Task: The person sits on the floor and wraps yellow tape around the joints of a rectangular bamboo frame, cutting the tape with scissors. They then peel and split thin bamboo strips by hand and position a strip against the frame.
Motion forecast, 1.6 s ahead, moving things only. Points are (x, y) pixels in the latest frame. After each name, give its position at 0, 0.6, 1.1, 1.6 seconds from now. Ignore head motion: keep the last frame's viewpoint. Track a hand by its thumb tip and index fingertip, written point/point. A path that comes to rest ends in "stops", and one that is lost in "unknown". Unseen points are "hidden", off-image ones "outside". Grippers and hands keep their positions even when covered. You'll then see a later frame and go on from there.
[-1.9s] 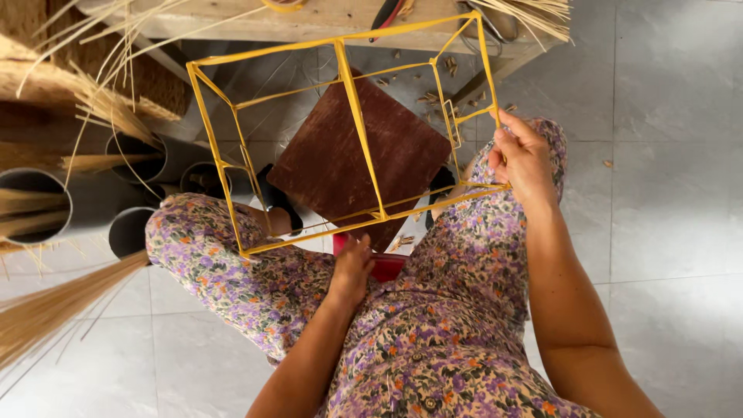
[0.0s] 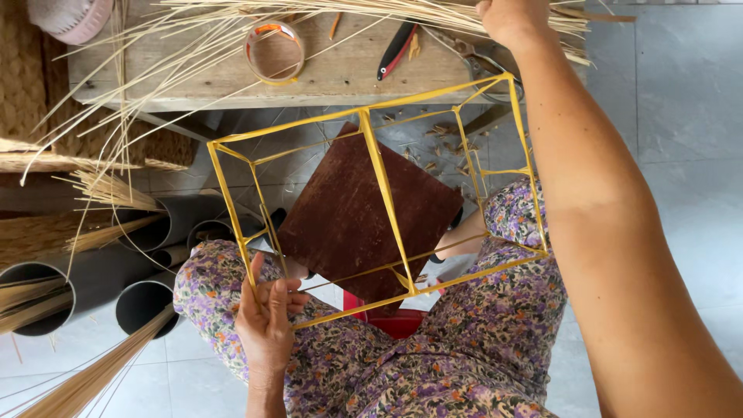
yellow-taped rectangular frame: (380, 195) (386, 194) (392, 190) (425, 178)
left hand: (278, 282)/(258, 257) (284, 276)/(271, 254) (281, 277)/(251, 251) (247, 307)/(249, 291)

